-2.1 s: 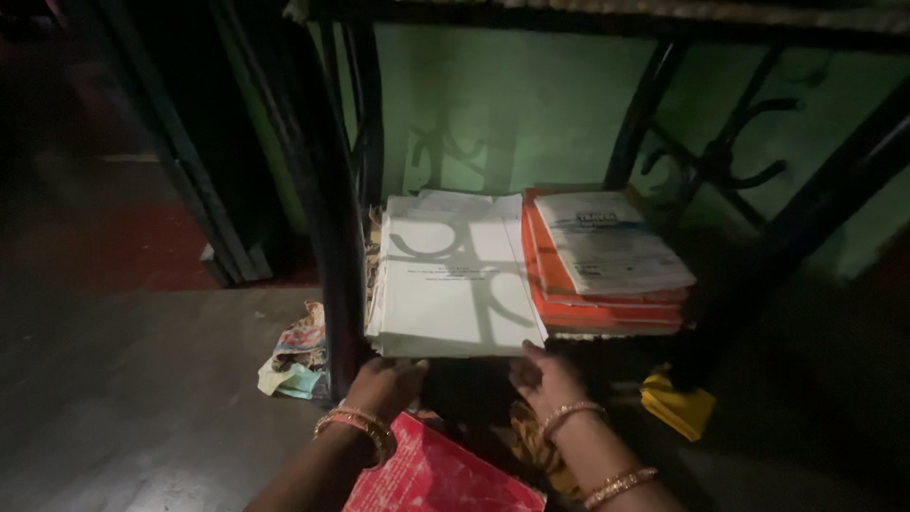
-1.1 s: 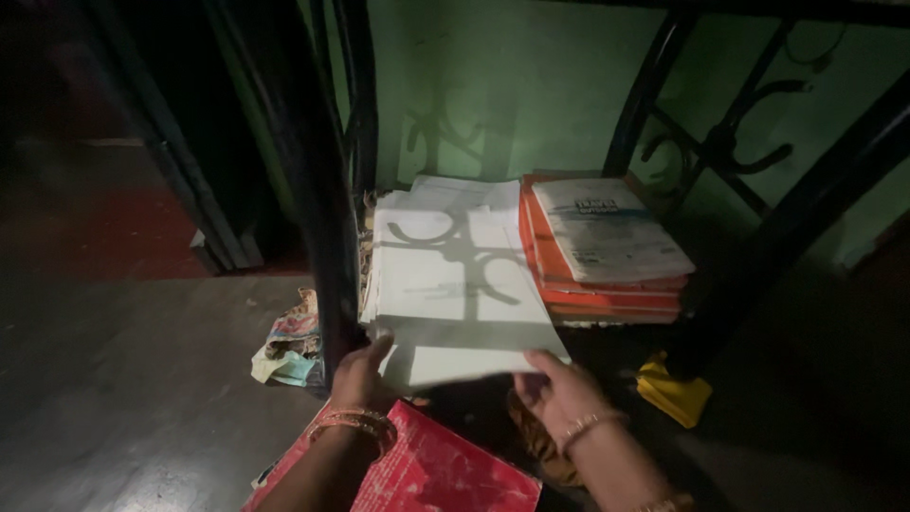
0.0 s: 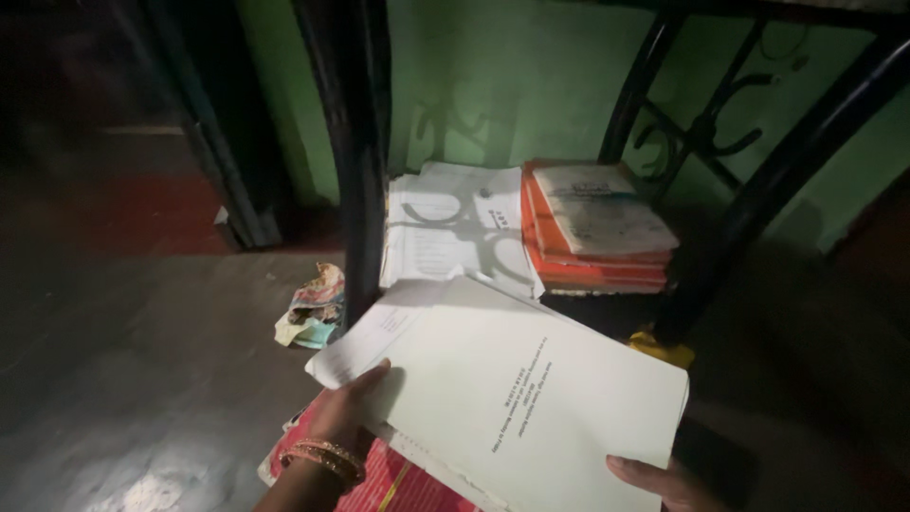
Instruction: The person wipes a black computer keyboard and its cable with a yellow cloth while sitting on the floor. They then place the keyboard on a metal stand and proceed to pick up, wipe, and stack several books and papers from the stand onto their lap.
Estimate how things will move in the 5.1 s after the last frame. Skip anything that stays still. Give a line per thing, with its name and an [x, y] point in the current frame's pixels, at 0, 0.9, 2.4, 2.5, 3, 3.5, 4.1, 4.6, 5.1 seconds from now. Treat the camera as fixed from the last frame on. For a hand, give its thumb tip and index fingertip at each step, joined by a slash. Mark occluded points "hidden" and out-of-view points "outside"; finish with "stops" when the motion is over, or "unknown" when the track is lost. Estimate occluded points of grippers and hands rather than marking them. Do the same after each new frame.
white booklet with printed title: [526, 395] [441, 437] [457, 427] stops
stack of printed papers: [458, 228] [458, 228] [458, 228] [458, 228] [469, 229] [466, 230] [478, 246] [490, 282] [496, 295]
left hand: [385, 362]/[388, 357] [293, 463]/[248, 450] [429, 387]/[434, 350] [448, 351]/[448, 318] [451, 329]/[413, 277] [449, 313]/[407, 285] [400, 307]/[404, 324] [417, 348]/[417, 339] [444, 371]/[437, 360]
right hand: [625, 449]/[616, 427] [524, 455]/[570, 435] [504, 379]/[536, 338] [520, 346]/[542, 320] [531, 297]/[541, 305] [509, 275]/[506, 281] [521, 299]/[528, 300] [551, 328]/[555, 328] [549, 354]/[574, 355]

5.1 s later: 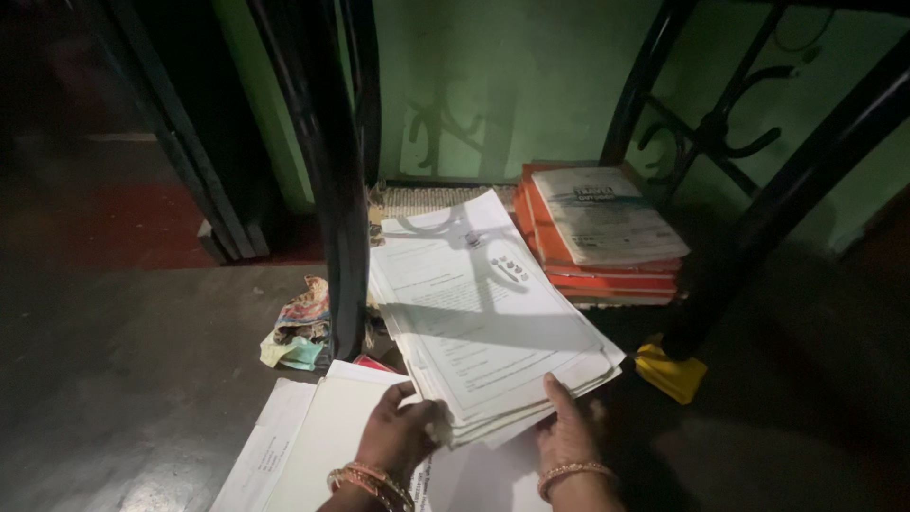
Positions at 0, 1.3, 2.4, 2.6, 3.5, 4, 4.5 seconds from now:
stack of printed papers: [486, 320] [466, 474] [434, 487] stops
loose printed sheet: hidden [459, 310] [456, 342] [449, 345] [422, 337] [384, 438] [385, 472]
left hand: [432, 402]/[425, 388] [305, 467]/[315, 460] [342, 441]/[326, 404] [370, 430]/[353, 389] [391, 384]/[357, 335] [303, 470]/[309, 431] outside/[301, 507]
right hand: [546, 382]/[573, 380] [592, 491]/[585, 468] [528, 383]/[552, 356] [510, 365]/[524, 346] [557, 310]/[554, 288] [434, 353]/[437, 327] [406, 389]/[407, 366]

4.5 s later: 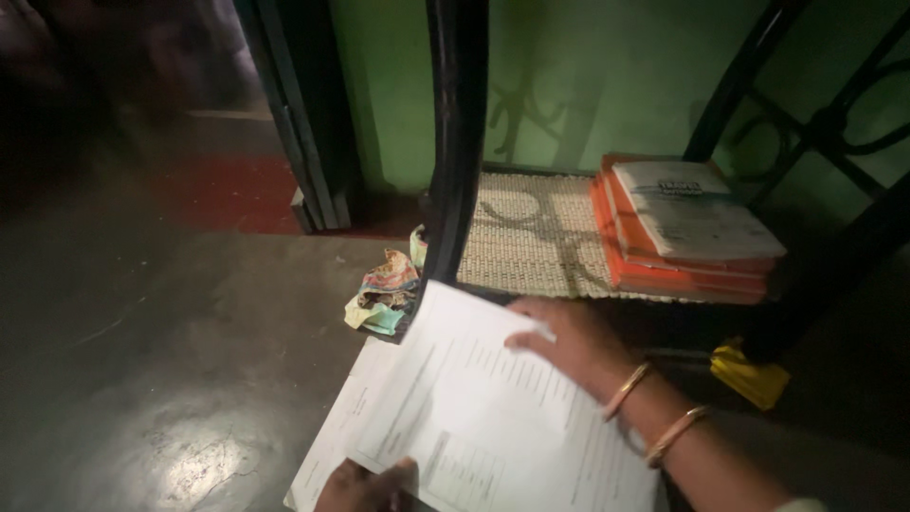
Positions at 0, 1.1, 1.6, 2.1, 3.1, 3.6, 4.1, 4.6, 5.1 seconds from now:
loose printed sheet: [491, 412] [511, 393] [833, 409] stops
Travel Outdoor notebook: [692, 208] [692, 208] [692, 208] [704, 195] [724, 210] [686, 258] [587, 377] [553, 399] [665, 324]
left hand: [406, 459]/[392, 442] [477, 420]/[477, 396] [658, 319]/[643, 264] [671, 265]/[668, 210] [682, 266]/[664, 244] [593, 306]/[577, 310] [445, 351]/[432, 348] [422, 404]/[409, 391] [597, 302]/[594, 295]
right hand: [509, 343]/[507, 324] [518, 431]/[512, 384] [706, 284]/[705, 276] [735, 237]/[751, 226] [714, 261]/[724, 260] [714, 324]/[719, 310] [668, 409]/[642, 380] [616, 415]/[620, 378] [693, 310]/[718, 283]

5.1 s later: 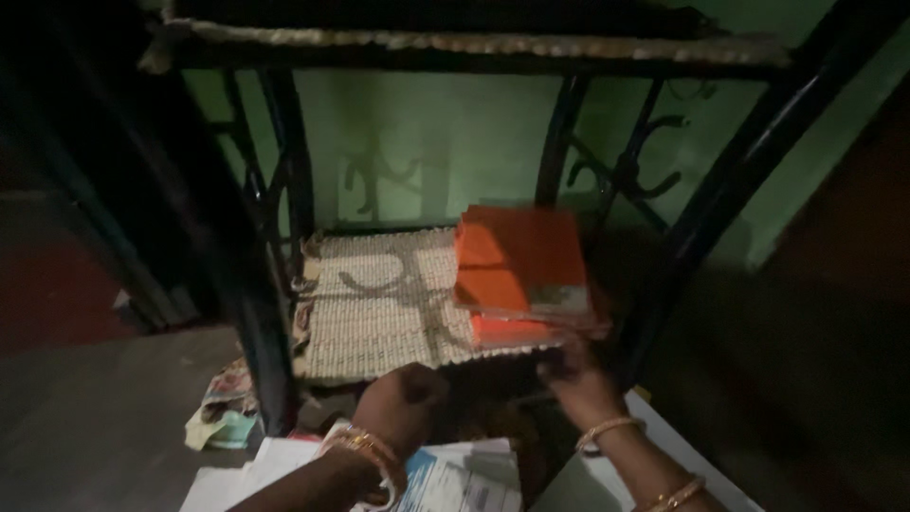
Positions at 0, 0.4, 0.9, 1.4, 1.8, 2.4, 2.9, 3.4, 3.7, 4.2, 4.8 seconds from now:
orange book with picture label: [523, 263] [518, 263] [525, 271] [501, 318] [497, 375] [424, 469] [391, 490] [386, 485] [426, 472] stops
orange book with round mark: [519, 327] [519, 327] [519, 327] [519, 327] [519, 327] [519, 327] [519, 327] [519, 327] [519, 327] [522, 274] [520, 281]
left hand: [439, 399]/[438, 389] [474, 331]/[465, 315] [474, 297]/[457, 304] [485, 422]/[486, 402] [484, 470]/[480, 473] [282, 485]/[285, 484] outside [297, 467]/[290, 450] [429, 386]/[417, 385] [504, 352]/[487, 300] [473, 327]/[462, 325]
right hand: [545, 374]/[566, 339] [564, 310]/[584, 276] [573, 326]/[583, 301] [583, 370]/[579, 363] [553, 407]/[547, 396] [519, 491]/[516, 461] outside/[510, 466] [506, 489]/[545, 435] [551, 378]/[566, 322] [566, 316]/[572, 300] [554, 340]/[557, 333]

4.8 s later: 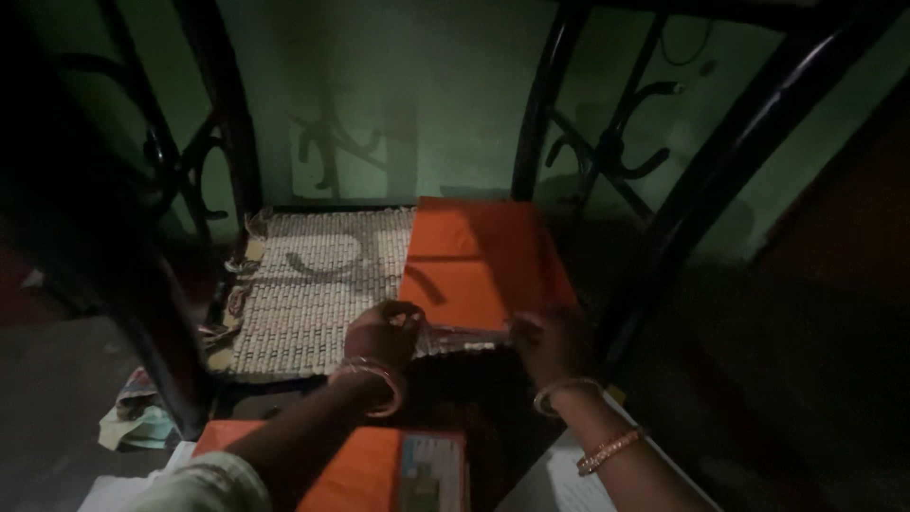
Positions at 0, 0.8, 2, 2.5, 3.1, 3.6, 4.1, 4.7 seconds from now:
orange book with round mark: [483, 266] [432, 355] [365, 499] [379, 477] stops
left hand: [418, 318]/[408, 315] [352, 458]/[321, 449] outside outside/[199, 483] [418, 341]/[406, 318] [455, 309]/[449, 330] [456, 337]/[445, 326] [452, 342]/[442, 331]
right hand: [512, 332]/[517, 324] [485, 414]/[508, 406] [439, 474]/[465, 437] [464, 453]/[488, 404] [547, 354]/[569, 334] [546, 348]/[550, 328] [560, 341]/[581, 312] [516, 352]/[551, 309]

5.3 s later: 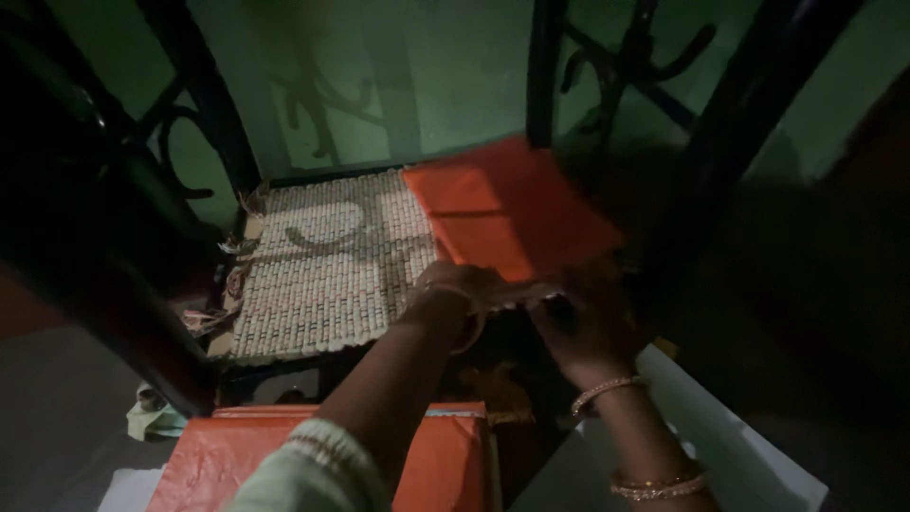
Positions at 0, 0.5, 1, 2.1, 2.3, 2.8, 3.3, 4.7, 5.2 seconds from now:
glossy red-orange book: [512, 216] [500, 284] [398, 383] [294, 511] [283, 467] stops
plain orange book: hidden [479, 239] [479, 239] [479, 239] [479, 239] [499, 217] [504, 217] [522, 214] [507, 295]
left hand: [493, 303]/[478, 300] [537, 384]/[524, 391] [283, 447]/[290, 462] [289, 500]/[259, 461] [431, 391]/[416, 357] [477, 278]/[445, 267] [476, 281]/[437, 270] [480, 298]/[463, 283] [516, 356]/[503, 355]
right hand: [531, 306]/[558, 268] [553, 356]/[563, 325] [520, 487]/[511, 397] [486, 391]/[480, 402] [534, 340]/[534, 316] [550, 309]/[572, 278] [531, 310]/[571, 266] [526, 324]/[561, 276] [560, 319]/[548, 305]

